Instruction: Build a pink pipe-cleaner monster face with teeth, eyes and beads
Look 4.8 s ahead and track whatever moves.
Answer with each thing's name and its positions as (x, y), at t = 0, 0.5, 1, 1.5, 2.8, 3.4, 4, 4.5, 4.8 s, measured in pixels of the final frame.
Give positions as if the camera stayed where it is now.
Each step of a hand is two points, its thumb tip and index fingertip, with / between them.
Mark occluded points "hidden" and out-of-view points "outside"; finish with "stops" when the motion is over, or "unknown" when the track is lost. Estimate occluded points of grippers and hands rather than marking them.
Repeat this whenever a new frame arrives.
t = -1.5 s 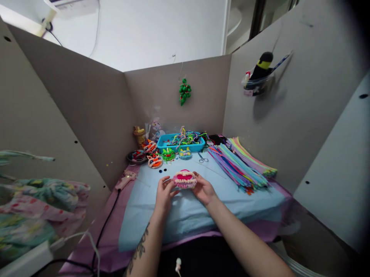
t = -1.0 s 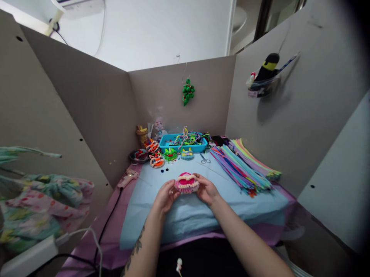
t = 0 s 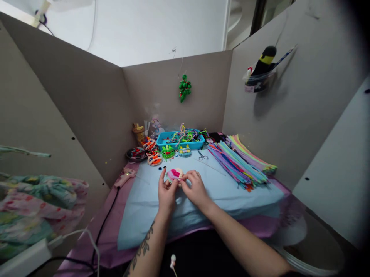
left hand: (177, 179)/(165, 169) (179, 180)/(168, 170) (179, 181)/(168, 173) (180, 181)/(167, 173) (179, 181)/(169, 175) (180, 184)/(172, 176) (171, 178)/(167, 176) (173, 179)/(169, 177) (174, 180)/(170, 178)

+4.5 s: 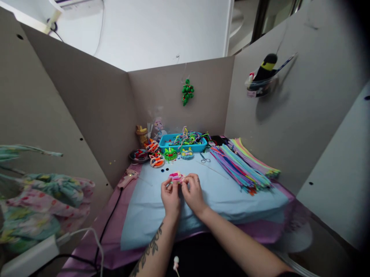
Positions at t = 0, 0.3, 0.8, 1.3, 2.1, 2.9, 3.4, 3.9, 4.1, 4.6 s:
left hand: (176, 181)/(172, 179) (177, 181)/(173, 180) (178, 182)/(173, 180) (178, 182)/(173, 180) (179, 183)/(172, 180) (174, 180)/(168, 178) (172, 183)/(167, 177) (176, 182)/(172, 179) (177, 182)/(174, 180) (181, 187)/(177, 182)
right hand: (185, 183)/(183, 184) (185, 182)/(183, 183) (183, 183)/(182, 185) (184, 182)/(183, 182) (183, 183)/(180, 182) (191, 182)/(188, 175) (188, 180)/(189, 175) (180, 191)/(182, 176) (181, 188)/(182, 177) (184, 185)/(184, 179)

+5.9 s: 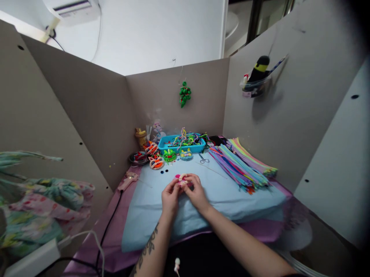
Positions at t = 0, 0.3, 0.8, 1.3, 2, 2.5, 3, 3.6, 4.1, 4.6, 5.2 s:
pink pipe-cleaner monster mouth with teeth: (182, 181) (181, 181) (175, 180) (177, 180) (179, 179) (180, 177) (182, 178) (178, 178) (176, 179) stops
left hand: (179, 184)/(178, 179) (178, 184)/(178, 180) (169, 183)/(167, 179) (175, 190)/(169, 179) (176, 187)/(169, 175) (180, 185)/(172, 174) (179, 183)/(177, 176) (178, 182)/(175, 175) (177, 183)/(174, 177) (176, 184)/(171, 177) (172, 183)/(168, 174)
right hand: (184, 185)/(184, 181) (183, 185)/(183, 181) (188, 182)/(190, 176) (183, 182)/(189, 176) (185, 187)/(190, 176) (184, 184)/(190, 175) (185, 184)/(190, 176) (185, 183)/(188, 177) (186, 181)/(187, 180) (184, 186)/(185, 186) (187, 185)/(186, 184)

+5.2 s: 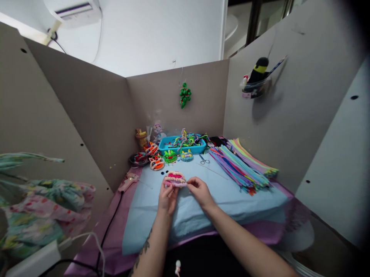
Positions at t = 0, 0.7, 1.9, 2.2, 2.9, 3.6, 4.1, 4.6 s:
right hand: (187, 186)/(187, 185) (186, 183)/(187, 182) (184, 187)/(179, 188) (184, 186)/(179, 187) (184, 187)/(180, 186) (186, 184)/(186, 182) (186, 183)/(188, 182) (186, 183)/(186, 186)

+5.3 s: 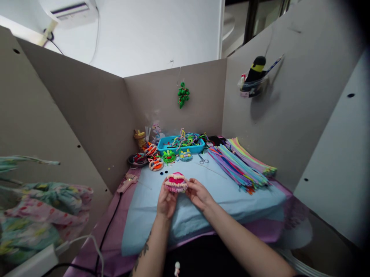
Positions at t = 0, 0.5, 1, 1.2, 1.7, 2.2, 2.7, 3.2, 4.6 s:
left hand: (168, 185)/(167, 178) (182, 185)/(179, 177) (182, 187)/(177, 177) (179, 184)/(175, 177) (178, 185)/(175, 178) (178, 186)/(175, 178) (179, 187)/(176, 177) (182, 187)/(176, 176) (183, 188)/(179, 178)

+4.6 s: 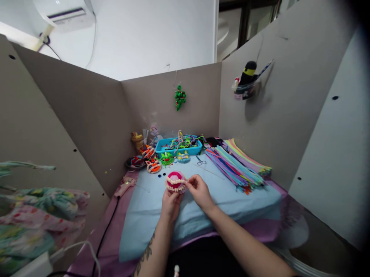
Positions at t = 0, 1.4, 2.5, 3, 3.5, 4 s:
left hand: (181, 190)/(177, 180) (181, 189)/(176, 179) (182, 188)/(176, 177) (182, 188)/(176, 178) (178, 187)/(175, 179) (171, 183)/(175, 178)
right hand: (186, 182)/(189, 183) (187, 181)/(190, 178) (188, 181)/(194, 177) (188, 183)/(194, 179) (189, 183)/(193, 179) (188, 183)/(190, 177)

